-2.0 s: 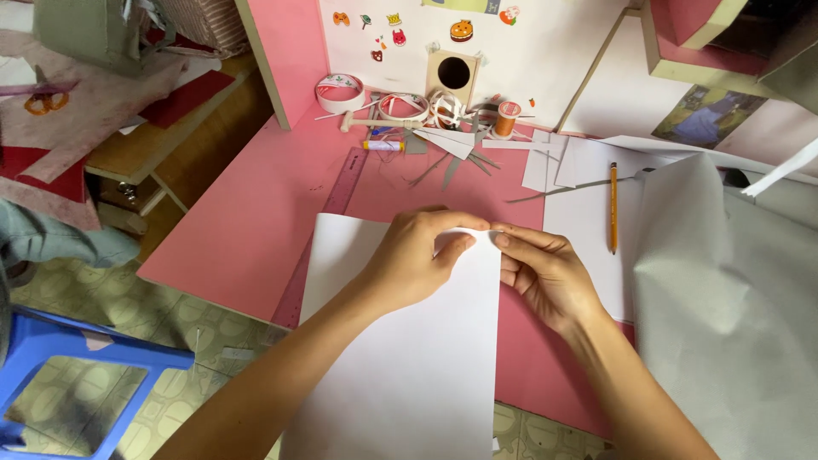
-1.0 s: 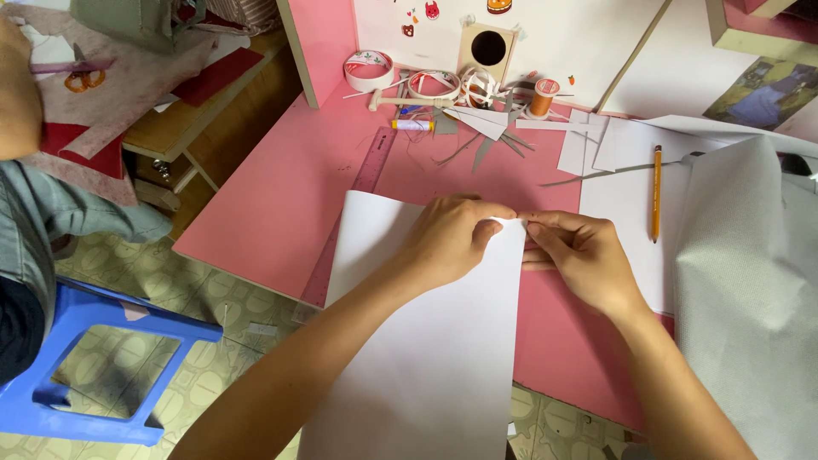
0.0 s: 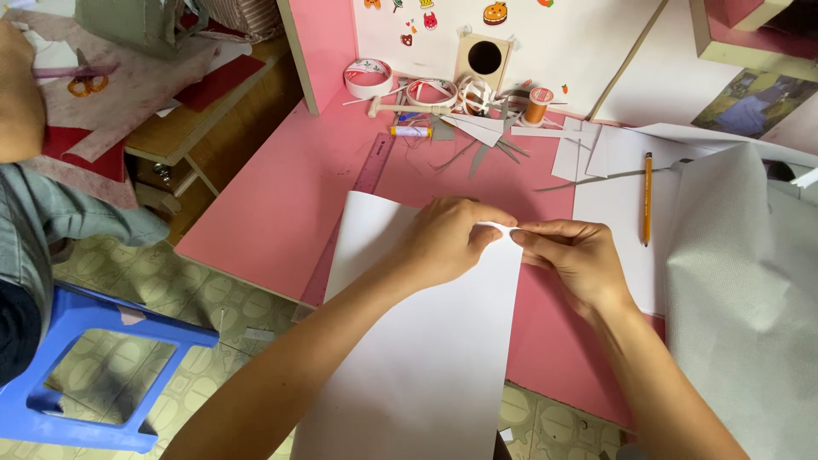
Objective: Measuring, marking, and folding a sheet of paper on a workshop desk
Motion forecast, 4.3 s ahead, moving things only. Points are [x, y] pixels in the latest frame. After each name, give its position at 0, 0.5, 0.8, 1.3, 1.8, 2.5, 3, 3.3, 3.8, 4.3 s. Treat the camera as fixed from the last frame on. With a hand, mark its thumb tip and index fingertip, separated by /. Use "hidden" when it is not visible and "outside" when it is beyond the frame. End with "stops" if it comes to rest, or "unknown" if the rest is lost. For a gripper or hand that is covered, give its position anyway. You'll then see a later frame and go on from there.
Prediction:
large white paper sheet: [417, 332] [439, 325] [440, 326] [432, 341] [436, 284] [481, 236] [446, 259] [433, 267] [444, 304] [436, 298]
left hand: [495, 231]/[510, 222] [365, 205]/[374, 188] [375, 195]/[365, 180] [497, 240]/[488, 248] [372, 147]/[341, 167] [352, 139]/[335, 153] [491, 205]/[514, 167] [549, 217]/[577, 207] [559, 229]/[583, 218] [554, 234]/[586, 217]
right hand: [517, 237]/[522, 228] [528, 230]/[534, 222] [535, 230]/[541, 221] [522, 237]/[526, 225] [550, 261]/[538, 265] [646, 180]/[647, 191] [613, 198]/[616, 208] [604, 218]/[599, 227] [657, 258]/[622, 248] [623, 257]/[613, 241]

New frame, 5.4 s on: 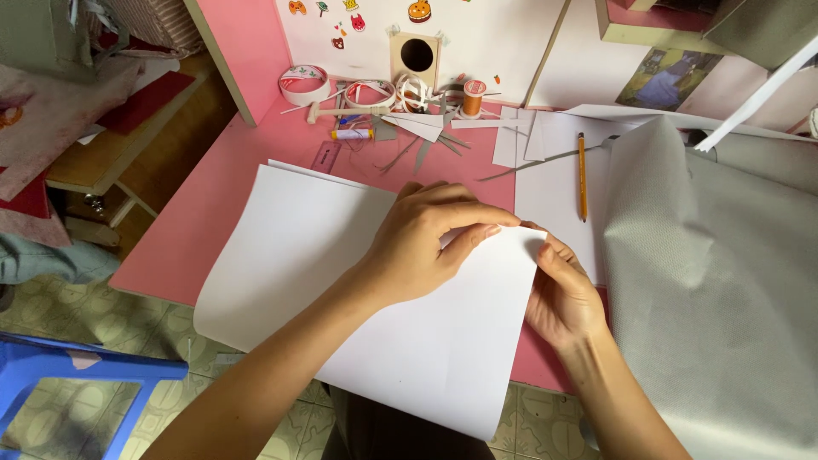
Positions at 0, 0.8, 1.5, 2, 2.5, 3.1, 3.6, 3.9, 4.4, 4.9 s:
large white paper sheet: [377, 296] [361, 295] [353, 299] [357, 302] [359, 301] [363, 306] [352, 303] [354, 296] [357, 290] [353, 287]
left hand: [494, 223]/[514, 219] [493, 232]/[508, 217] [492, 236]/[514, 227] [494, 236]/[516, 231] [489, 233]/[503, 240] [490, 228]/[505, 222] [489, 232]/[500, 238] [466, 232]/[483, 228] [471, 220]/[479, 220] [472, 220]/[479, 221]
right hand: [541, 247]/[522, 231] [512, 244]/[511, 228] [509, 245]/[502, 233] [509, 245]/[501, 242] [504, 239]/[497, 250] [520, 234]/[502, 239] [513, 240]/[507, 252] [490, 249]/[497, 222] [446, 387]/[431, 313] [480, 402]/[457, 375]

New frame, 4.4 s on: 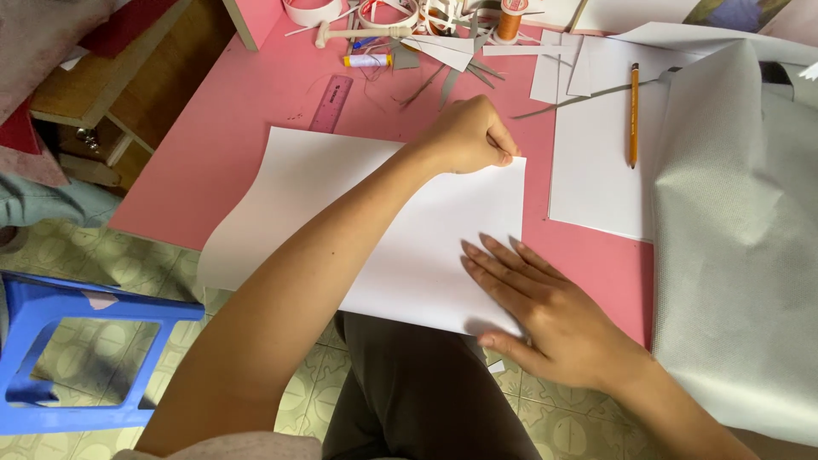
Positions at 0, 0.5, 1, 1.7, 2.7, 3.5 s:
large white paper sheet: [377, 234] [372, 231] [371, 230] [400, 201] stops
left hand: [504, 160]/[514, 160] [506, 159]/[514, 161] [505, 152]/[503, 159] [512, 122]/[523, 120] [499, 120]/[516, 126] [501, 119]/[515, 127]
right hand: [477, 339]/[462, 260] [511, 355]/[489, 327] [506, 356]/[502, 321] [506, 222]/[507, 166] [438, 332]/[482, 217] [439, 282]/[447, 209]

